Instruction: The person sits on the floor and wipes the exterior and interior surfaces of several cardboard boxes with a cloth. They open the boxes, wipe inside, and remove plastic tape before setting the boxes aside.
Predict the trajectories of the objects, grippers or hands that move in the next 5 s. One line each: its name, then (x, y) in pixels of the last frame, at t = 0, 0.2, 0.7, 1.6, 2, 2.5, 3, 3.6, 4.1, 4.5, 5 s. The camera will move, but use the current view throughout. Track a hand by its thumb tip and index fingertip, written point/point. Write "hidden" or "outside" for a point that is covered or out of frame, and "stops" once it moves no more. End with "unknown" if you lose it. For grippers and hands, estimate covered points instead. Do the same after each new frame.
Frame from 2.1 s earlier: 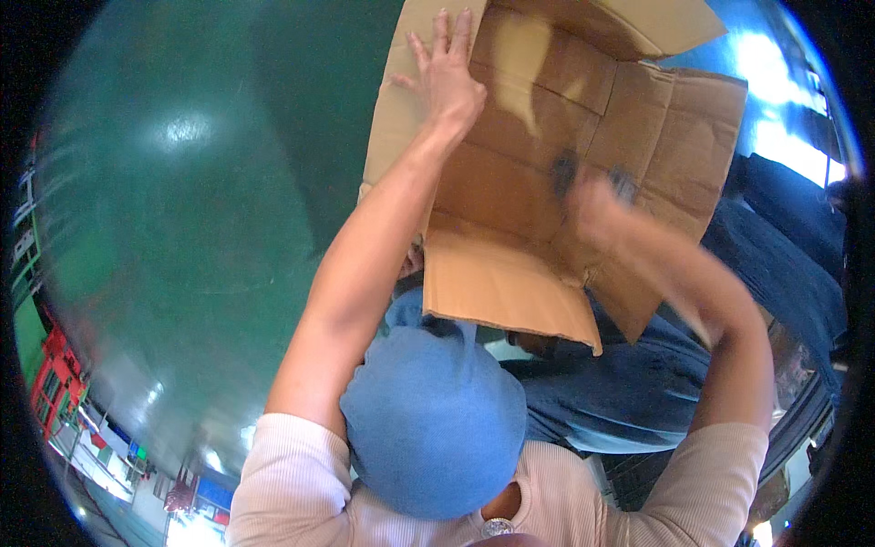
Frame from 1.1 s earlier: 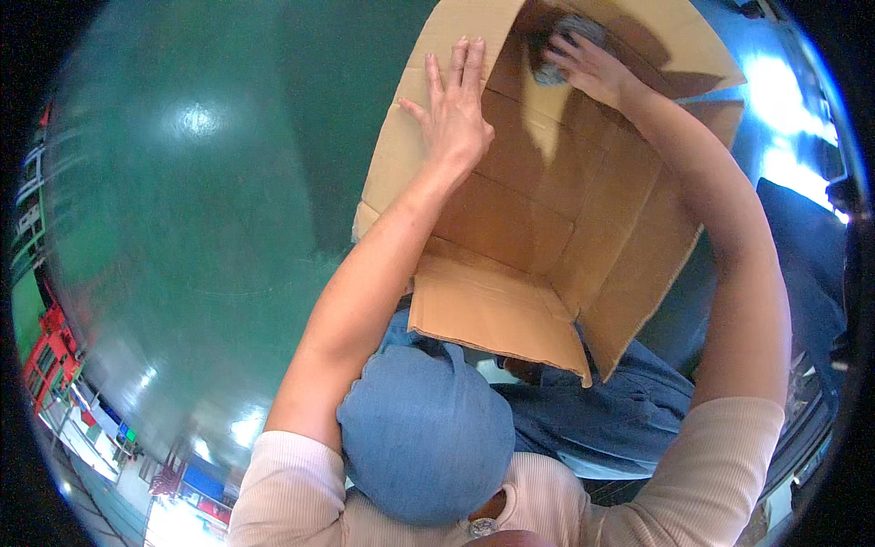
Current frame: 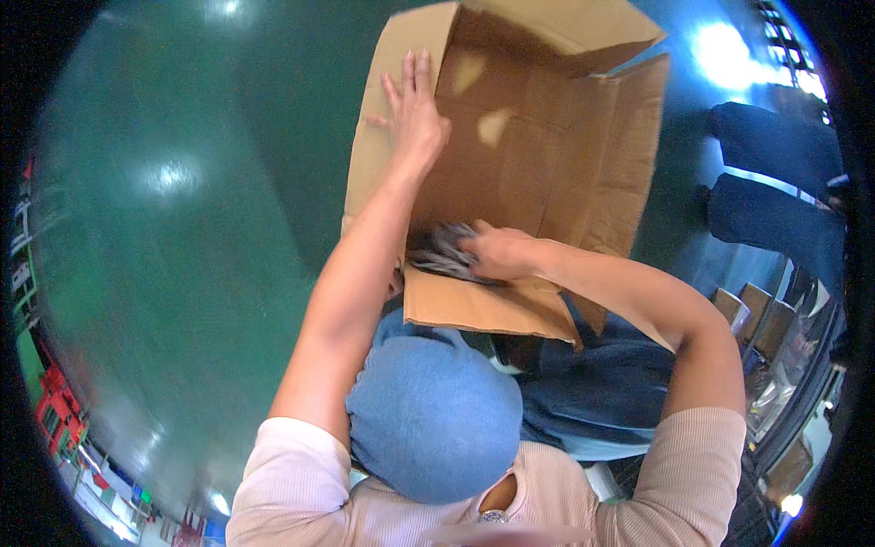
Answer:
open cardboard box: (513, 164) (499, 138) (490, 137) (366, 61) (393, 37) (333, 54) (192, 108) (189, 129) stops
gray cloth: (448, 254) (531, 214) (662, 229) (603, 206) (545, 210) (536, 196) (537, 170) (495, 149) (540, 122) (480, 37) outside
left hand: (440, 119)/(422, 55) (429, 94)/(406, 57) (351, 201)/(334, 158) (283, 145)/(233, 87) (317, 147)/(260, 58) (217, 190)/(167, 163) (140, 224)/(110, 237) (640, 194)/(600, 65) (733, 183)/(677, 64) (647, 65)/(616, 11) unknown
right hand: (475, 274)/(461, 254) (573, 243)/(553, 200) (659, 200)/(660, 191) (616, 208)/(599, 152) (558, 213)/(543, 146) (556, 203)/(533, 127) (564, 192)/(533, 117) (706, 193)/(712, 132) (714, 287)/(712, 284) (712, 337)/(719, 340) (706, 333)/(710, 334)

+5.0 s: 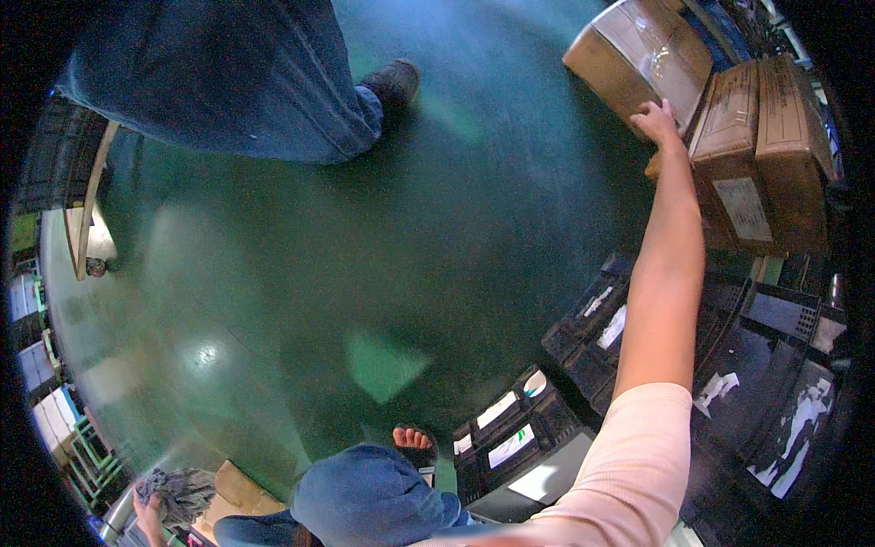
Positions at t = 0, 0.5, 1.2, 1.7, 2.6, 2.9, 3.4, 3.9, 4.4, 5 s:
gray cloth: (178, 492) (197, 489) (205, 481) (197, 497) (141, 431) (112, 355) (209, 427) (170, 348) (170, 349) (171, 340)
taped cardboard box: (638, 62) (624, 62) (457, 298) (395, 307) (210, 495) (245, 419) (225, 408) stops
left hand: (153, 494)/(144, 479) (173, 496)/(163, 481) (191, 508)/(173, 487) (187, 522)/(171, 513) (166, 486)/(154, 467) (249, 450)/(232, 451) (216, 424)/(200, 421) stops
right hand: (635, 118)/(642, 103) (593, 112)/(616, 70) (444, 369)/(464, 342) (474, 261)/(517, 212) (111, 434)/(105, 411) (59, 341)/(50, 290) (230, 433)/(192, 416) (198, 360)/(187, 358) (189, 352)/(181, 349) (191, 345)/(178, 343)

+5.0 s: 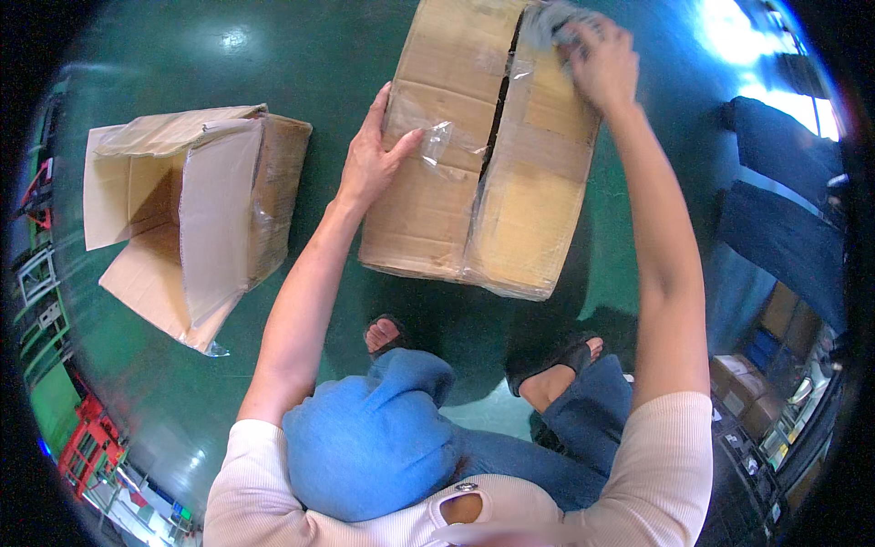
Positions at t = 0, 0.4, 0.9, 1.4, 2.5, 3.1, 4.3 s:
gray cloth: (558, 27) (495, 258) (614, 215) (523, 227) (525, 125) (481, 233) (598, 212)
taped cardboard box: (488, 141) (488, 141) (488, 155) (494, 157) (488, 156) (489, 153) (463, 213)
left hand: (422, 131)/(386, 84) (422, 127)/(386, 80) (521, 131)/(491, 92) (525, 161)/(518, 124) (508, 200)/(514, 156) (490, 127)/(514, 110) (504, 220)/(482, 159)
right hand: (562, 66)/(561, 43) (515, 319)/(501, 302) (615, 221)/(623, 196) (508, 263)/(500, 244) (508, 167)/(504, 144) (466, 279)/(456, 258) (622, 200)/(631, 190)

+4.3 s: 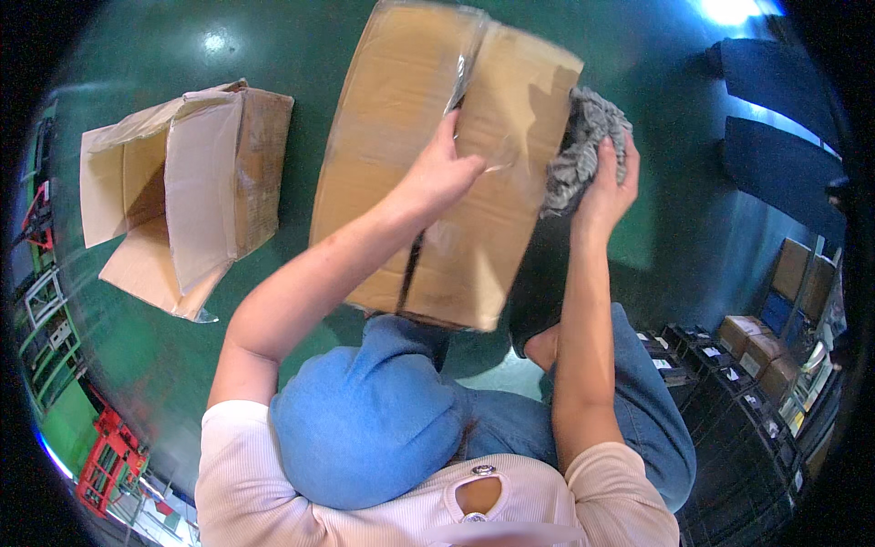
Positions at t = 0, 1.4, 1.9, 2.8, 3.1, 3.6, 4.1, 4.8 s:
gray cloth: (585, 150) (555, 56) (547, 35) (528, 192) (496, 84) (492, 86) (508, 172) (718, 195)
taped cardboard box: (444, 164) (468, 128) (466, 136) (453, 146) (462, 149) (465, 146) (469, 138) (478, 160)
left hand: (483, 162)/(456, 106) (494, 161)/(486, 112) (490, 152)/(485, 110) (468, 111)/(494, 108) (449, 101)/(507, 112) (444, 104)/(505, 113) (481, 126)/(491, 115) (590, 237)/(615, 195)
right hand: (608, 136)/(618, 127) outside (544, 34)/(539, 16) (527, 249)/(514, 232) (503, 137)/(492, 117) (506, 104)/(496, 81) (504, 214)/(488, 192) (728, 198)/(727, 139)

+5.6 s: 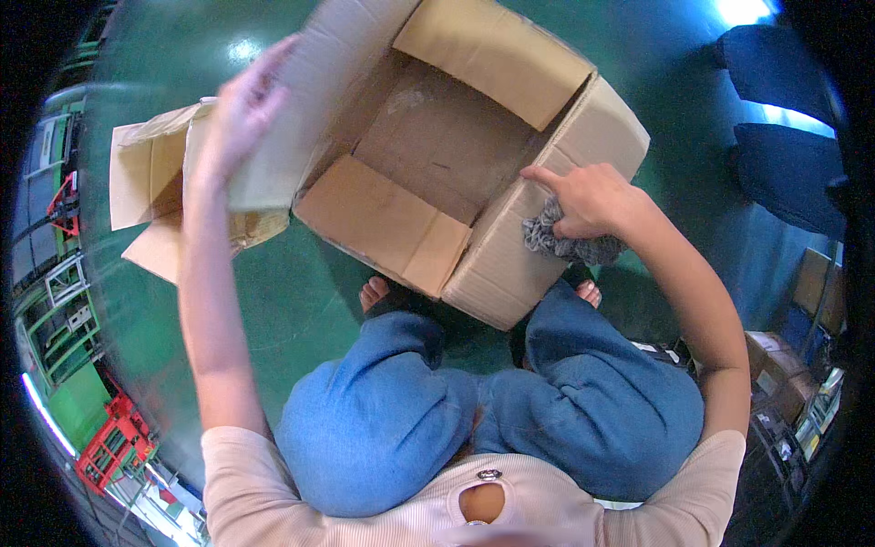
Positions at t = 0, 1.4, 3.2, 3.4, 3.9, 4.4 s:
gray cloth: (563, 235) (615, 69) (591, 79) (571, 128) (614, 144) (706, 148)
taped cardboard box: (444, 150) (476, 162) (493, 154) (480, 151) (479, 157) (481, 134)
left hand: (290, 83)/(305, 32) (529, 77)/(559, 92) (551, 100)/(576, 106) (541, 97)/(579, 105) (396, 201)/(420, 157) (430, 174)/(437, 136)
right hand: (568, 230)/(535, 176) (634, 45)/(627, 16) (592, 69)/(595, 44) (561, 177)/(565, 144) (626, 138)/(617, 99) (727, 149)/(732, 113)

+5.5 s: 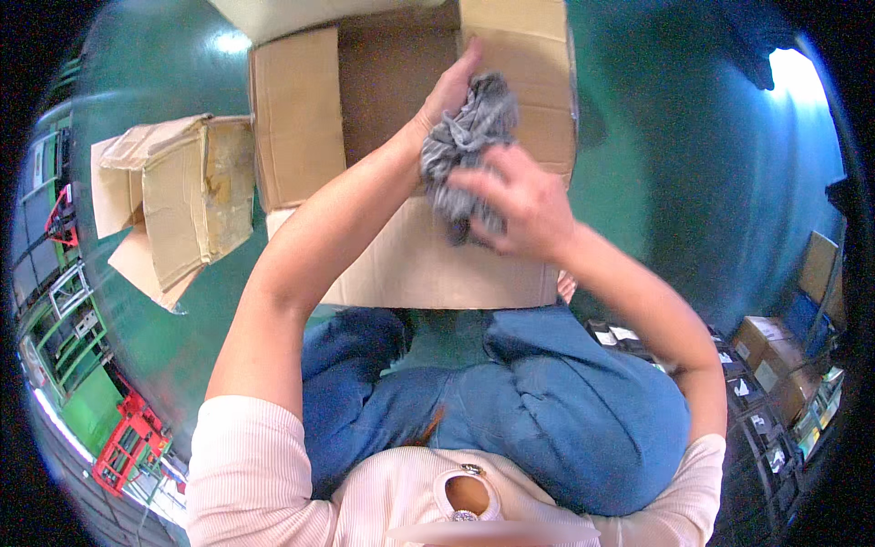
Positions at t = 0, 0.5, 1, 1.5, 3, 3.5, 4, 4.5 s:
gray cloth: (469, 153) (490, 118) (499, 105) (535, 85) (578, 118) (453, 138) (366, 131) (355, 121)
taped cardboard box: (413, 116) (413, 126) (418, 135) (433, 128) (412, 140) (379, 128) (364, 135) (380, 140)
left hand: (475, 36)/(528, 64) (465, 53)/(523, 62) (470, 63)/(510, 58) (517, 86)/(529, 69) (300, 168)/(270, 125) (297, 91)/(278, 32) (286, 92)/(282, 30) (284, 88)/(284, 29)
right hand: (483, 198)/(464, 159) (491, 132)/(488, 95) (495, 128)/(483, 87) (538, 105)/(532, 65) (575, 106)/(570, 71) (428, 135)/(412, 130) (382, 129)/(361, 113) (362, 124)/(346, 117)

